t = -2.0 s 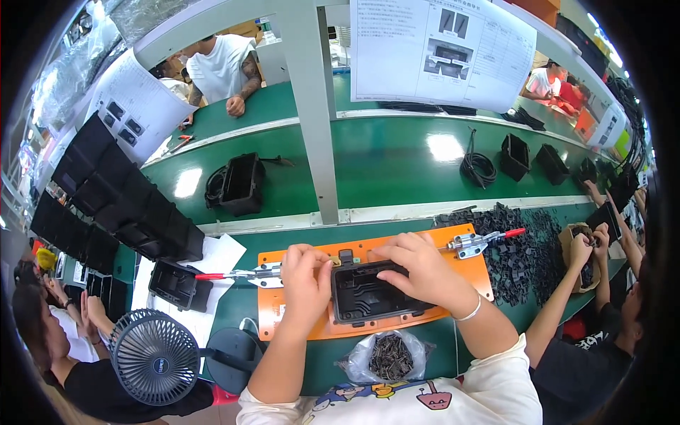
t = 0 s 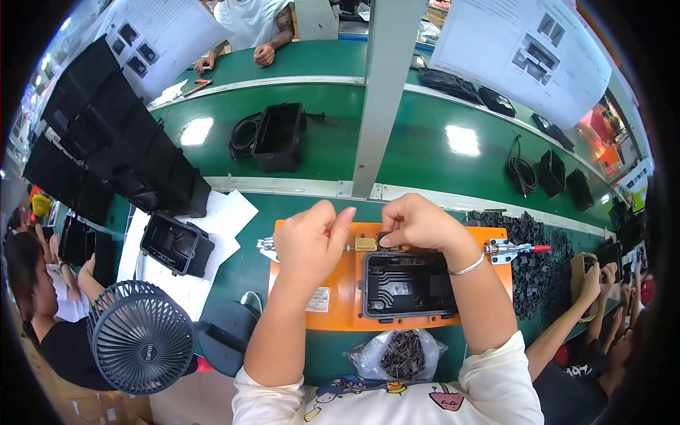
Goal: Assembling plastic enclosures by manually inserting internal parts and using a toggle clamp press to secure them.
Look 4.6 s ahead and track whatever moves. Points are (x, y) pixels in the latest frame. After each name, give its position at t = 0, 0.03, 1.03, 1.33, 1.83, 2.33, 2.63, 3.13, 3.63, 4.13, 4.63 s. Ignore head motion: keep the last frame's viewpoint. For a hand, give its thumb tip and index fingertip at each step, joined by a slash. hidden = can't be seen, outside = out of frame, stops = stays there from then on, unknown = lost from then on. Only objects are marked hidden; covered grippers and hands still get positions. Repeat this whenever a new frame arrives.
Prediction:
black plastic enclosure: (409, 285) (409, 285) (409, 285) (409, 285) (408, 281) (403, 279) (403, 278) (410, 282) (401, 279) (416, 288) (455, 226)
red-handled toggle clamp lever: (324, 232) (319, 231) (218, 229) (212, 241) stops
red-handled toggle clamp lever: (541, 249) (541, 249) (541, 249) (541, 249) (534, 245) (539, 238) (545, 242) (554, 250) stops
left hand: (348, 210)/(324, 231) (344, 208)/(320, 231) (174, 192)/(192, 209) (178, 205)/(160, 197) (435, 263)/(426, 243) (433, 258)/(429, 245) (434, 257)/(430, 245) (392, 270)/(380, 251) (359, 285)/(337, 280) (369, 286)/(348, 284) (359, 258)/(348, 250)
right hand: (382, 245)/(390, 239) (381, 245)/(390, 239) (385, 240)/(392, 226) (477, 217)/(483, 203) (548, 233)/(536, 235) (543, 197)/(529, 207) (459, 230)/(470, 209) (574, 229)/(578, 226) (447, 279)/(465, 273) (467, 328)/(493, 327) (512, 215)/(524, 221)

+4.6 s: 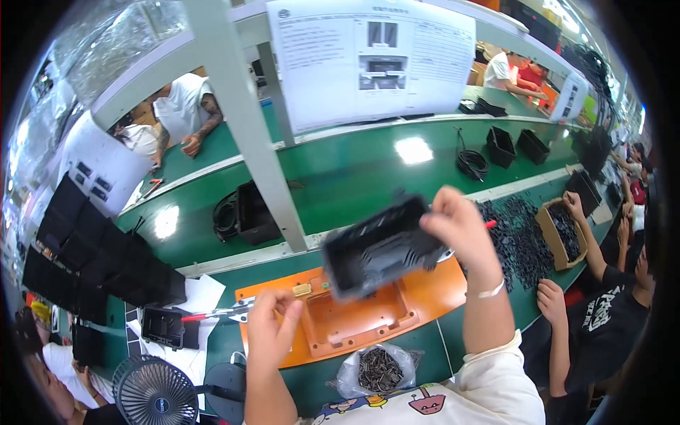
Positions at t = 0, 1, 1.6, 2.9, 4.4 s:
black plastic enclosure: (382, 248) (407, 169) stops
black plastic enclosure: (256, 212) (248, 223) (359, 303) (357, 311) (352, 305)
left hand: (300, 302)/(290, 298) (241, 232)/(225, 228) (337, 359)/(324, 349) (343, 361)/(318, 329) (346, 326)/(344, 319)
right hand: (425, 219)/(439, 218) (414, 239)/(411, 221) (404, 325)/(393, 327) (472, 263)/(474, 262) (369, 293)/(360, 286)

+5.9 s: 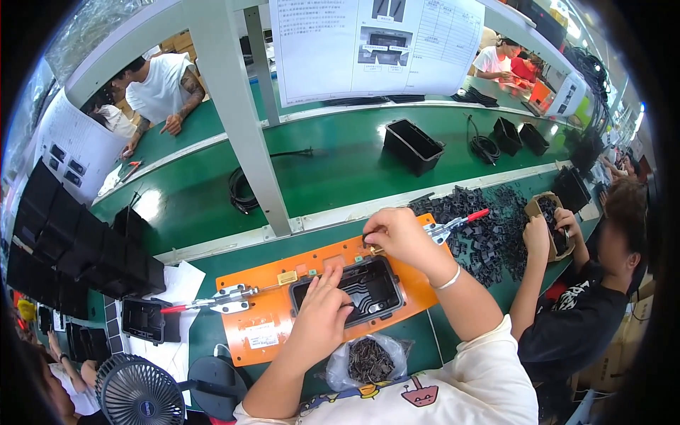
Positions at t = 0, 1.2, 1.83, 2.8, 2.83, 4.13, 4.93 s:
small black plastic latch: (350, 306) (300, 268) stops
left hand: (346, 307)/(345, 301) (296, 265)/(293, 260) (302, 266)/(298, 265) (360, 368)/(358, 363) (360, 368)/(358, 363) (282, 290)/(278, 290) (282, 290)/(282, 278)
right hand: (369, 237)/(368, 230) (352, 331)/(356, 317) (352, 336)/(352, 319) (355, 328)/(351, 316) (355, 328)/(351, 316) (387, 251)/(387, 246) (398, 273)/(397, 243)

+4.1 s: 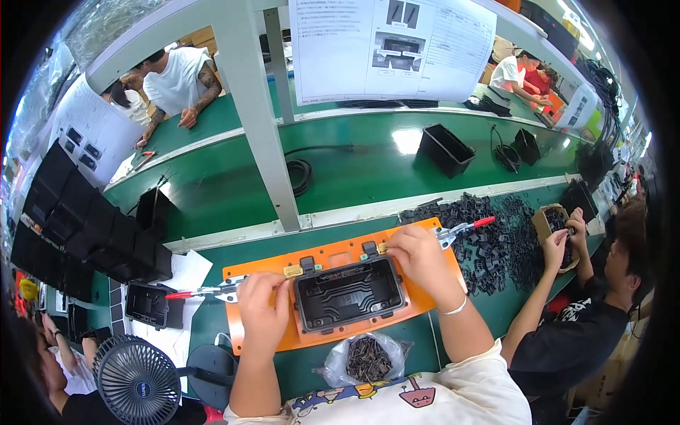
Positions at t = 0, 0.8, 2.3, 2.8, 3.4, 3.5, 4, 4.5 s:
red-handled toggle clamp lever: (483, 222) (483, 222) hidden (494, 211) (482, 222) stops
left hand: (286, 284)/(283, 283) (287, 284)/(287, 272) (373, 264)/(363, 253) (381, 263)/(368, 251) (172, 301)/(173, 299) (172, 299)/(177, 295) (142, 260)/(155, 276) (146, 260)/(154, 280)
right hand: (393, 252)/(392, 247) (402, 274)/(402, 244) (398, 240)/(394, 222) (517, 193)/(524, 186) (309, 266)/(311, 253) (308, 268)/(311, 254) (311, 272)/(315, 257) (311, 270)/(317, 258)

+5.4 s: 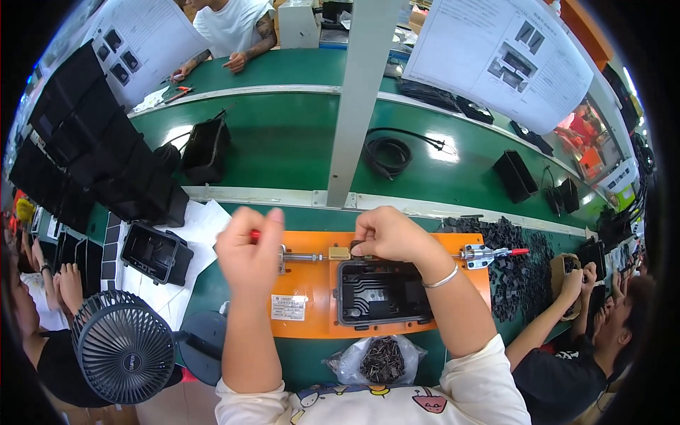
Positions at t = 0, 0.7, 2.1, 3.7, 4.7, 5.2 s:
black plastic enclosure: (385, 292) (385, 292) (394, 292) (464, 175) (499, 186) (499, 186)
black plastic enclosure: (206, 150) (206, 150) (206, 150) (206, 150) (265, 147) (344, 201)
red-handled toggle clamp lever: (256, 235) (208, 243) (194, 251) stops
left hand: (278, 214)/(268, 238) (204, 203)/(206, 229) (341, 293)/(320, 290) (429, 178)/(419, 184) (248, 158)/(230, 156) (296, 282)/(278, 278)
right hand: (356, 252)/(363, 245) (360, 257)/(365, 246) (431, 288)/(446, 280) unknown

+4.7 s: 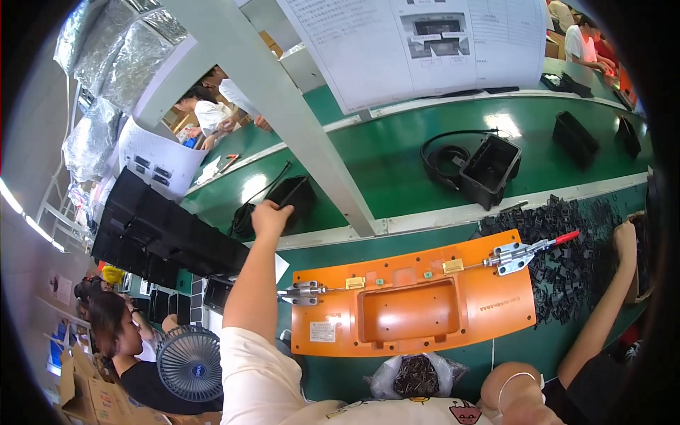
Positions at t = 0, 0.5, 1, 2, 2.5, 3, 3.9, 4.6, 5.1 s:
black plastic enclosure: (291, 202) (302, 248) (412, 312) (409, 309) (411, 311) (379, 317) stops
small black plastic latch: hidden hidden hidden hidden (563, 268) (415, 329) (411, 305) (394, 325) (468, 260)
small black plastic latch: hidden hidden hidden hidden hidden hidden (381, 323) (382, 318) (373, 301)
left hand: (291, 208)/(278, 210) (316, 309)/(295, 308) (380, 357)/(375, 340) (365, 334)/(359, 322) (362, 333)/(355, 323) (421, 347)/(415, 316) (383, 332)/(380, 324) (386, 322)/(384, 312) (376, 308)/(369, 295)

